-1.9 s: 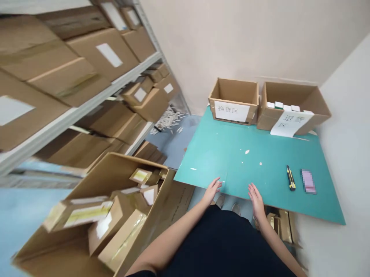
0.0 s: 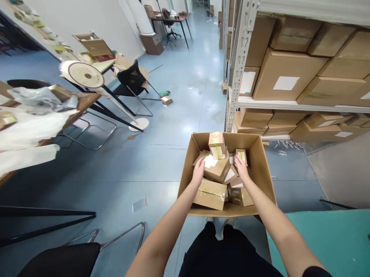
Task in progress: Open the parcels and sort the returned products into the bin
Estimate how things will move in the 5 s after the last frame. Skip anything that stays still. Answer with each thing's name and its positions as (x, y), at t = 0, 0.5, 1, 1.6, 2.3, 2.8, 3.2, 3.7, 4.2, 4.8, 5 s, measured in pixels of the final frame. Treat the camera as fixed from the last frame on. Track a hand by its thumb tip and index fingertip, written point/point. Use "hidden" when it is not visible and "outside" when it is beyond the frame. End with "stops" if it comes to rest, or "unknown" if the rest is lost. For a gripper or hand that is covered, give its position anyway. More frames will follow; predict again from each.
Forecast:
small cardboard parcel with handwritten numbers: (217, 145) (217, 145) (216, 155) (252, 193) (315, 256) (295, 249) (303, 242) (315, 232) (332, 242) (332, 247) (332, 247)
left hand: (204, 160)/(204, 157) (211, 139)/(210, 139) unknown
right hand: (235, 159)/(235, 155) (224, 139)/(225, 138) (220, 157)/(222, 153) (261, 215)/(268, 204) outside (323, 275)/(315, 268) (330, 261)/(324, 255) (339, 241)/(337, 235) (347, 247)/(343, 237) (252, 202)/(250, 198) (240, 187)/(238, 184)

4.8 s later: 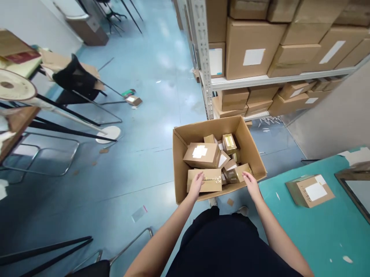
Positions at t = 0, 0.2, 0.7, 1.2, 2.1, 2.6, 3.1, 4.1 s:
large cardboard parcel with cross-shaped white label: (202, 155) (202, 155) (203, 155) (203, 157) (218, 158) (255, 196) (303, 241) (333, 219)
left hand: (204, 173)/(204, 172) (187, 166)/(187, 163) (186, 151)/(182, 151) (192, 154)/(190, 156) (198, 161)/(196, 158) (231, 195)/(229, 187) (293, 238)/(283, 225) (341, 251)/(329, 238)
right hand: (244, 175)/(242, 173) (231, 166)/(230, 165) (216, 153)/(217, 151) (214, 153)/(216, 150) (238, 160)/(242, 153) (287, 214)/(291, 203) (347, 275)/(338, 257) (351, 210)/(347, 203)

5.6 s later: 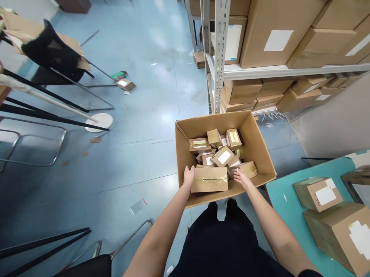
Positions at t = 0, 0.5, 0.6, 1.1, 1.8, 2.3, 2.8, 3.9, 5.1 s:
medium taped cardboard parcel with rectangular white label: (209, 179) (211, 181) (211, 180) (215, 170) (235, 186) (291, 240) outside outside (367, 271)
left hand: (192, 166)/(187, 165) (193, 168)/(194, 171) (193, 168)/(194, 171) (195, 173)/(196, 171) (210, 186)/(210, 178) (265, 223)/(260, 209) outside/(310, 265) outside outside/(335, 268)

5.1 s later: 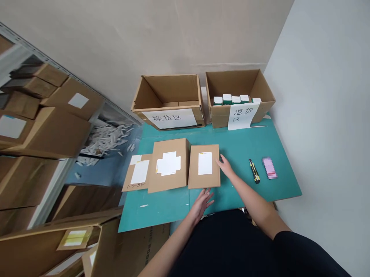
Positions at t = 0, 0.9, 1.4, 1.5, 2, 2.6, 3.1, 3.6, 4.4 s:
medium taped cardboard parcel with rectangular white label: (205, 166) (205, 165) (205, 165) (205, 165) (205, 165) (205, 165) (206, 166) (212, 170) (224, 163)
left hand: (209, 191)/(207, 184) (211, 188)/(211, 185) (212, 189)/(208, 184) (211, 189)/(207, 184) (209, 192)/(207, 188) (201, 191)/(199, 187) (194, 193)/(195, 192) (204, 191)/(204, 183) (209, 175)/(203, 163)
right hand: (216, 160)/(218, 153) (260, 173)/(268, 171) (262, 174)/(268, 171) (262, 174)/(267, 171) (261, 174)/(266, 169) (238, 177)/(235, 174) (217, 155)/(215, 150) (221, 154)/(223, 150) (239, 170)/(241, 161)

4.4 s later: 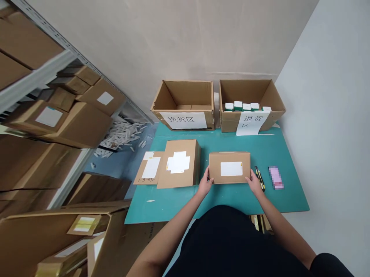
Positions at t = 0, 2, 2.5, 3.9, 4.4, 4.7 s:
medium taped cardboard parcel with rectangular white label: (230, 168) (231, 170) (229, 181) (232, 173) (228, 181) (228, 180)
left hand: (215, 178)/(210, 165) (211, 164)/(212, 162) (212, 175)/(212, 173) (214, 176)/(211, 167) (212, 193)/(211, 178) (211, 172)/(212, 172)

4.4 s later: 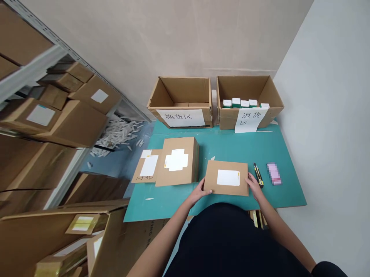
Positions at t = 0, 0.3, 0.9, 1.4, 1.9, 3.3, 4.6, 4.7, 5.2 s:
medium taped cardboard parcel with rectangular white label: (227, 178) (227, 177) (228, 173) (229, 173) (233, 170) (234, 174) (230, 172) (229, 172) (245, 172)
left hand: (211, 190)/(209, 176) (209, 169)/(210, 169) (208, 175)/(208, 173) (207, 175)/(208, 172) (213, 176)/(210, 170) (214, 179)/(213, 177) stops
right hand: (246, 178)/(245, 172) (245, 168)/(243, 166) (245, 171)/(246, 166) (247, 172)/(248, 165) (249, 172)/(251, 167) unknown

